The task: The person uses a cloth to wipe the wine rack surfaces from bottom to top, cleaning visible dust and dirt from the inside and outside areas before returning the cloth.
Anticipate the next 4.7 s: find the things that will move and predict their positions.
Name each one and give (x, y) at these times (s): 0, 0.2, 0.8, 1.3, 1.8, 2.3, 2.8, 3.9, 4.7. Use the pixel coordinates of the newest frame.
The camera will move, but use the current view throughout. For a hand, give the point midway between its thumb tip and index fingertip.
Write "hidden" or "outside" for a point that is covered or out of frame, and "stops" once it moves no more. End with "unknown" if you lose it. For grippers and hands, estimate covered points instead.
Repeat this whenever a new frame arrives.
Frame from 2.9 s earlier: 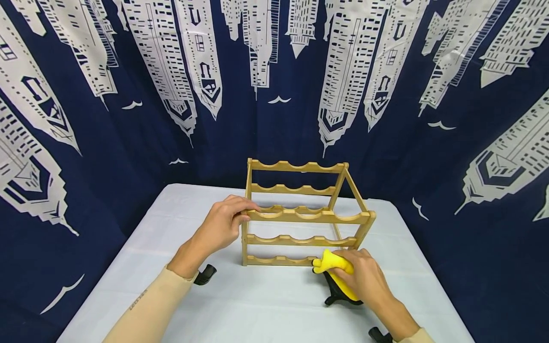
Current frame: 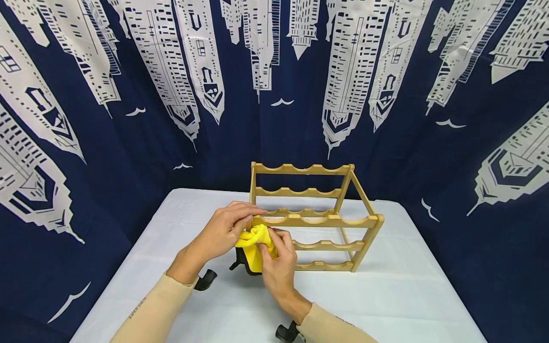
yellow cloth with black trim: (255, 248) (257, 249) (246, 250) (253, 253) (252, 256) (275, 255) (312, 257) (357, 258) (299, 244)
right hand: (266, 234) (270, 235) (256, 235) (259, 240) (259, 242) (280, 250) (318, 251) (360, 245) (306, 233)

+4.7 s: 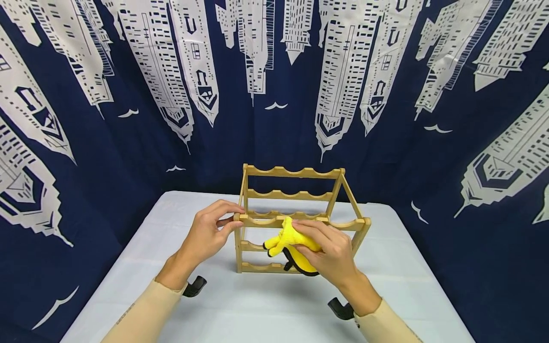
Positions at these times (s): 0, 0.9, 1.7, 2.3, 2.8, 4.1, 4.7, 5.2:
yellow cloth with black trim: (293, 245) (245, 237) (277, 237) (308, 240) (332, 244) (375, 257) (374, 257) (372, 261)
left hand: (249, 219) (238, 216) (243, 223) (243, 224) (243, 224) (239, 218) (335, 220) (355, 225)
right hand: (299, 234) (249, 224) (282, 226) (313, 232) (338, 227) (384, 241) (385, 241) (382, 246)

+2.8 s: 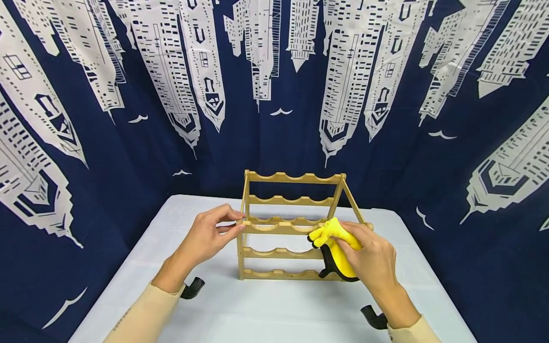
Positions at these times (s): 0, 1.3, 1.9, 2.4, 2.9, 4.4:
wooden wine rack: (299, 227) (296, 225) (296, 225) (295, 224) (280, 219) (273, 214)
yellow cloth with black trim: (336, 248) (380, 262) (379, 262) (377, 266) (367, 272) (297, 277)
left hand: (248, 227) (245, 221) (340, 224) (359, 229) (333, 232) (294, 230)
right hand: (342, 231) (389, 246) (390, 246) (387, 251) (376, 255) (305, 266)

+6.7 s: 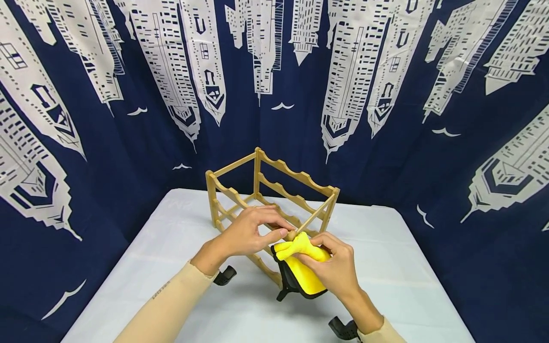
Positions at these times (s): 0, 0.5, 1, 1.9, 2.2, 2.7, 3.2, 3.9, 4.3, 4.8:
wooden wine rack: (272, 212) (273, 213) (276, 214) (295, 213) stops
yellow cloth with black trim: (301, 264) (322, 265) (339, 267) (308, 273) (283, 271) (265, 273) (264, 280) (295, 282) (292, 281) (269, 281)
left hand: (296, 232) (305, 237) (295, 240) (271, 230) stops
right hand: (307, 253) (326, 253) (345, 254) (310, 263) (284, 259) (268, 261) (268, 271) (301, 274) (294, 271) (268, 270)

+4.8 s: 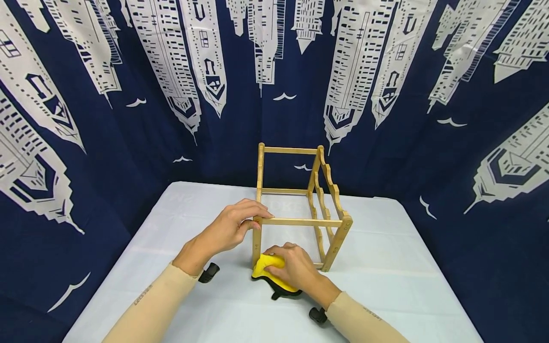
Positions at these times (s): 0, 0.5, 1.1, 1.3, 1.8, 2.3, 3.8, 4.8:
yellow cloth with black trim: (273, 273) (281, 269) (296, 232) (281, 231) (315, 237) (300, 238) (364, 244) (332, 280)
right hand: (272, 262) (279, 256) (296, 223) (281, 221) (312, 225) (300, 226) (375, 228) (336, 266)

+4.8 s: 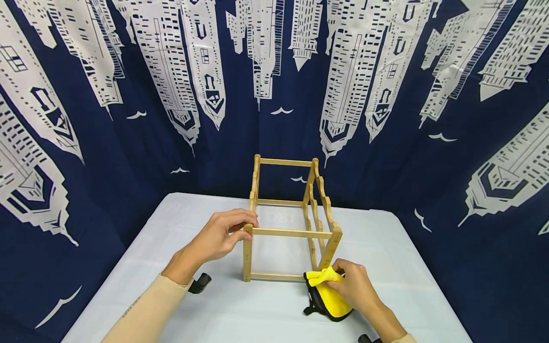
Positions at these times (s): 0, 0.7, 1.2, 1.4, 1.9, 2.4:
yellow cloth with black trim: (329, 292) (331, 270) (335, 254) (336, 255) (358, 262) (367, 271)
right hand: (333, 278) (343, 257) (349, 240) (352, 243) (367, 246) (369, 252)

